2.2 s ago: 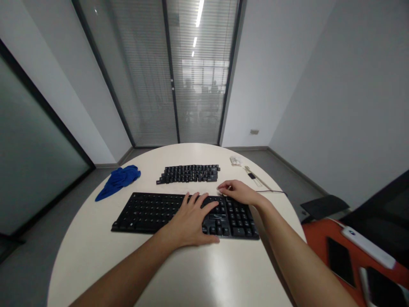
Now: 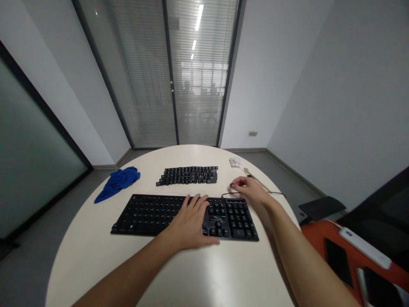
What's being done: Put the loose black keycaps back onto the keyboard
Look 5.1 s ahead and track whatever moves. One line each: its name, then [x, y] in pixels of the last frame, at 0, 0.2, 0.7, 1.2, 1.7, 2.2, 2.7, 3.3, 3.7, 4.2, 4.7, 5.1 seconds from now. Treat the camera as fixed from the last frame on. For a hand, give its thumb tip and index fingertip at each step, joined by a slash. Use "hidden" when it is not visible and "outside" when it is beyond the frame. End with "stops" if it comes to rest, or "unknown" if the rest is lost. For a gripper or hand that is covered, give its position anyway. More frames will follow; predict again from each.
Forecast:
small black keycap: [232, 185] [219, 197] [211, 199] [208, 201] [208, 200] [207, 200] [207, 200] [208, 201] [208, 200] hidden hidden hidden
left hand: [219, 245]/[212, 207] [217, 238]/[210, 209] [208, 231]/[209, 208] [209, 230]/[209, 208] [208, 231]/[211, 205] [207, 247]/[211, 205] [207, 243]/[211, 206] [207, 243]/[211, 206] [207, 243]/[212, 208] stops
right hand: [232, 186]/[232, 187] [221, 199]/[220, 197] [214, 205]/[212, 202] [213, 204]/[211, 203] [212, 206]/[212, 205] [212, 202]/[210, 199] [211, 202]/[210, 200] [211, 202]/[210, 200] [212, 203]/[210, 200] [226, 185]/[225, 179] [222, 174]/[219, 163] [220, 171]/[218, 165]

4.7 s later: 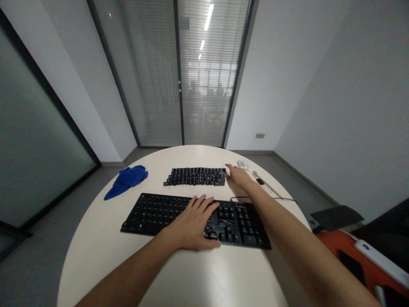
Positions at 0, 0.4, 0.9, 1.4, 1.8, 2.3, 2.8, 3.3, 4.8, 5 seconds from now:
small black keycap: [224, 170] [225, 169] [227, 174] [234, 198] [234, 200] [233, 201] [232, 203] [231, 203] hidden hidden
right hand: [229, 176]/[226, 165] [227, 172]/[225, 167] [232, 175]/[231, 173] [234, 201]/[231, 202] [232, 201]/[230, 201] [234, 203]/[230, 201] [232, 203]/[230, 205] [229, 201]/[229, 205] [230, 173]/[230, 174] [224, 169]/[224, 168]

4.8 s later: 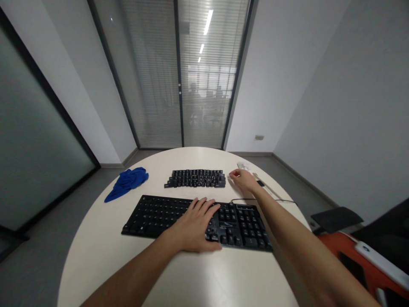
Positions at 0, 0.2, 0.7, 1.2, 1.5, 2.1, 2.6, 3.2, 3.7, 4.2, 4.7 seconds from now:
small black keycap: [221, 171] [221, 171] [223, 172] [238, 187] [233, 193] [225, 202] [225, 202] stops
right hand: [231, 175]/[230, 176] [225, 171]/[224, 170] [225, 172]/[224, 173] [239, 185]/[239, 188] [233, 190]/[231, 191] [226, 200]/[223, 202] [226, 201]/[222, 201] [226, 203]/[222, 201] [225, 206]/[222, 204] [224, 205]/[224, 205] [224, 206]/[227, 204]

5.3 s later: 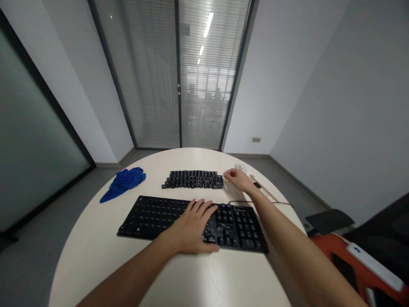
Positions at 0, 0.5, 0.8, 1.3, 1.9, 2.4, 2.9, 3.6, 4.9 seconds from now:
small black keycap: [220, 177] [219, 175] [218, 173] [229, 179] [220, 203] stops
left hand: [217, 252]/[218, 208] [219, 255]/[218, 208] [219, 254]/[219, 208] [217, 253]/[219, 208] [217, 234]/[217, 206] [218, 235]/[218, 207] [218, 236]/[217, 206] [217, 239]/[218, 206] [219, 250]/[217, 207]
right hand: [226, 176]/[224, 177] [218, 172]/[217, 171] [218, 173]/[218, 173] [229, 177]/[228, 180] [220, 201]/[218, 206] [219, 202]/[216, 205] [219, 202]/[217, 207] stops

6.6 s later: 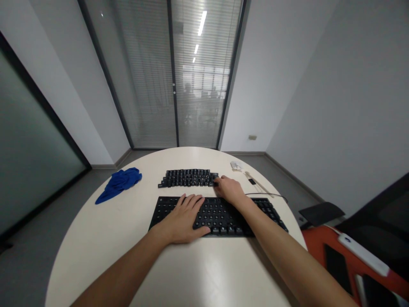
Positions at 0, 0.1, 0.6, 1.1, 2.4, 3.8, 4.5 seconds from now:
wide black keycap: [213, 184] [214, 184] [216, 185] [225, 203] [231, 217] [230, 220] [230, 221]
right hand: [218, 187]/[215, 182] [217, 186]/[215, 182] [221, 188]/[219, 187] [228, 205]/[224, 204] [236, 222]/[231, 219] [238, 223]/[233, 220] [235, 223]/[232, 222]

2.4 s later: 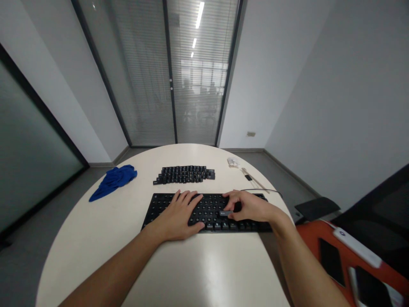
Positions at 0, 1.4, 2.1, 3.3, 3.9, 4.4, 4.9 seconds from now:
left hand: [201, 224]/[204, 198] [201, 224]/[204, 198] [201, 224]/[203, 197] [215, 234]/[221, 218] [214, 240]/[222, 217] [216, 235]/[220, 217] [215, 234]/[221, 216]
right hand: [231, 218]/[226, 215] [233, 219]/[228, 216] [230, 218]/[227, 218] [228, 219]/[227, 218] [230, 219]/[226, 191] [229, 217]/[225, 193] [245, 182]/[245, 180]

